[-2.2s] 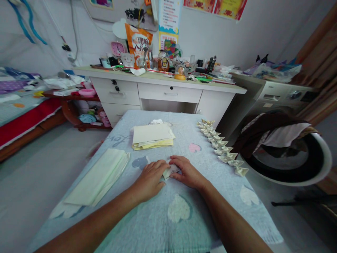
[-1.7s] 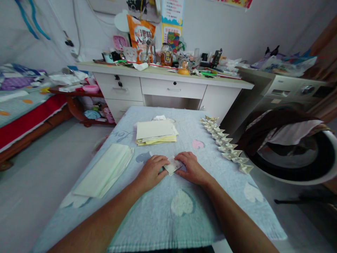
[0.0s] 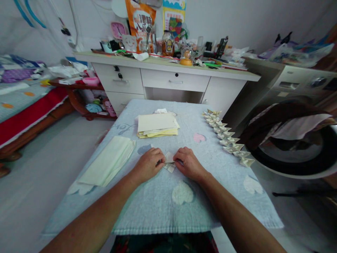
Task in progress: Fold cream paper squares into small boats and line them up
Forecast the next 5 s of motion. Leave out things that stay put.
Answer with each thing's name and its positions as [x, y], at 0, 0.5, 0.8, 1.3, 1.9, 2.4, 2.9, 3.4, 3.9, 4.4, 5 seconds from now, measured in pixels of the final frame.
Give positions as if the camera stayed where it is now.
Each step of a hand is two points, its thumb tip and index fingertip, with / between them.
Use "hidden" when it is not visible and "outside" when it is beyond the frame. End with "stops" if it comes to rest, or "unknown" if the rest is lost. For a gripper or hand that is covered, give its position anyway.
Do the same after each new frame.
left hand: [163, 164]/[164, 165] [163, 163]/[162, 164] [163, 161]/[161, 163] [163, 161]/[161, 163] [163, 160]/[161, 163] [162, 159]/[160, 162] [161, 160]/[159, 163] [161, 155]/[166, 154] [167, 163]/[171, 160] stops

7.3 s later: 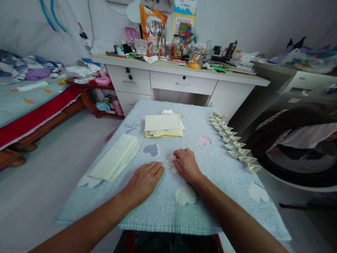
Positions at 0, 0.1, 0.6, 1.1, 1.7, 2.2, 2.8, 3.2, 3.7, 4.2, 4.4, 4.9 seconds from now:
folded cream paper: [171, 164] [171, 164] [172, 165] [170, 163] [170, 164] [170, 164] [172, 165] [173, 166] [175, 164] [174, 163] [174, 163] [178, 159]
left hand: [156, 173]/[163, 171] [156, 169]/[162, 168] [165, 168]/[169, 165] [164, 161]/[165, 162] [163, 161]/[164, 162] [165, 159]/[165, 159] [170, 160]/[167, 158] [171, 161]/[175, 160] [171, 161]/[175, 159] [172, 161]/[176, 151] [172, 161]/[177, 150] [174, 157]/[172, 156]
right hand: [175, 161]/[173, 156] [174, 161]/[173, 156] [174, 162]/[173, 156] [174, 162]/[174, 157] [173, 161]/[173, 156] [173, 161]/[173, 156] [176, 159]/[175, 154] [177, 160]/[178, 149] [186, 156]/[185, 150] [180, 160]/[181, 158] [180, 160]/[181, 160] [180, 155]/[183, 158]

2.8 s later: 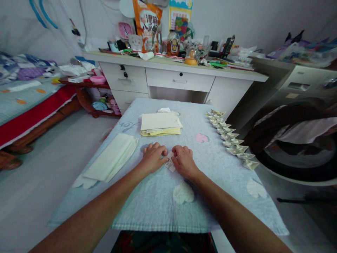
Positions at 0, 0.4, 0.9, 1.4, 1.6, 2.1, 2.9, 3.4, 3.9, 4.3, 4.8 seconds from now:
folded cream paper: [170, 163] [171, 164] [173, 162] [171, 161] [172, 161] [175, 157] [175, 156] [175, 160] [174, 165] [174, 160] [174, 160]
left hand: [167, 159]/[165, 156] [168, 160]/[173, 158] [168, 160]/[173, 157] [169, 159]/[174, 149] [170, 159]/[174, 149] [172, 155]/[169, 154] [172, 157]/[173, 156] [165, 163]/[169, 162] [168, 168]/[170, 165] [168, 166]/[169, 168] [169, 164]/[167, 167]
right hand: [174, 157]/[172, 153] [175, 158]/[176, 147] [183, 154]/[183, 148] [177, 158]/[179, 156] [178, 158]/[179, 158] [177, 153]/[180, 156] [179, 159]/[177, 158] [185, 160]/[178, 160] [181, 167]/[177, 165] [183, 165]/[181, 165] [181, 160]/[181, 162]

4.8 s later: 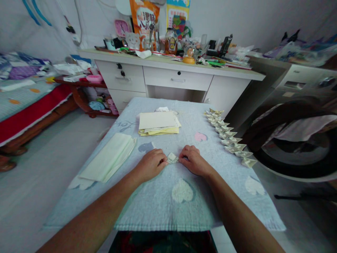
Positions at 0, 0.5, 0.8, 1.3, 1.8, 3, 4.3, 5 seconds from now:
left hand: [167, 163]/[165, 166] [166, 160]/[165, 164] [166, 161]/[163, 165] [165, 161]/[163, 164] [165, 159]/[163, 163] [168, 167]/[173, 163] [166, 169]/[172, 164] [167, 170]/[170, 166]
right hand: [179, 160]/[179, 161] [178, 158]/[180, 160] [178, 158]/[180, 160] [178, 158]/[180, 160] [178, 157]/[180, 160] [181, 157]/[184, 159] [184, 160]/[184, 140] [174, 160]/[171, 161]

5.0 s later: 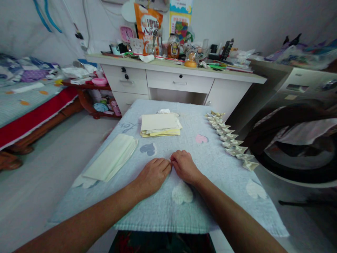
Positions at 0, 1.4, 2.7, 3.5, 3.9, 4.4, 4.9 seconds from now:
folded cream paper: [172, 162] [171, 160] [174, 160] [174, 153] [175, 153] [173, 156] [171, 155]
left hand: [168, 172]/[171, 168] [164, 172]/[167, 171] [171, 163]/[175, 158] [173, 159]/[174, 150] [174, 159]/[174, 150] [171, 156]/[173, 149] [167, 149]/[170, 147]
right hand: [175, 162]/[172, 162] [177, 161]/[177, 153] [178, 163]/[178, 154] [176, 157]/[181, 155] [176, 157]/[180, 154] [179, 159]/[176, 156] [180, 161]/[171, 156]

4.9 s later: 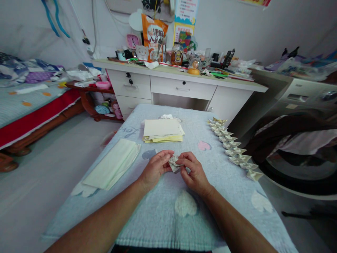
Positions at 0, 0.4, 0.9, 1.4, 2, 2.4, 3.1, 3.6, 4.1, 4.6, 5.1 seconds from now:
folded cream paper: [174, 163] [176, 165] [176, 164] [177, 169] [177, 168] [177, 167] [176, 168] [175, 165] [175, 170] stops
left hand: [170, 157]/[173, 154] [177, 166]/[174, 155] [180, 168]/[178, 168] [180, 172]/[177, 173] [180, 172]/[177, 172] [179, 170]/[175, 171] [176, 164]/[175, 167] [175, 164]/[172, 158] [171, 166]/[176, 167] [166, 172]/[176, 168] [172, 171]/[174, 173]
right hand: [183, 169]/[175, 164] [181, 163]/[181, 161] [180, 163]/[183, 165] [180, 162]/[181, 168] [179, 165]/[181, 169] [179, 163]/[181, 167] [178, 164]/[179, 167] [177, 165]/[182, 162] [183, 173]/[177, 167] [177, 173]/[177, 169] [179, 173]/[177, 171]

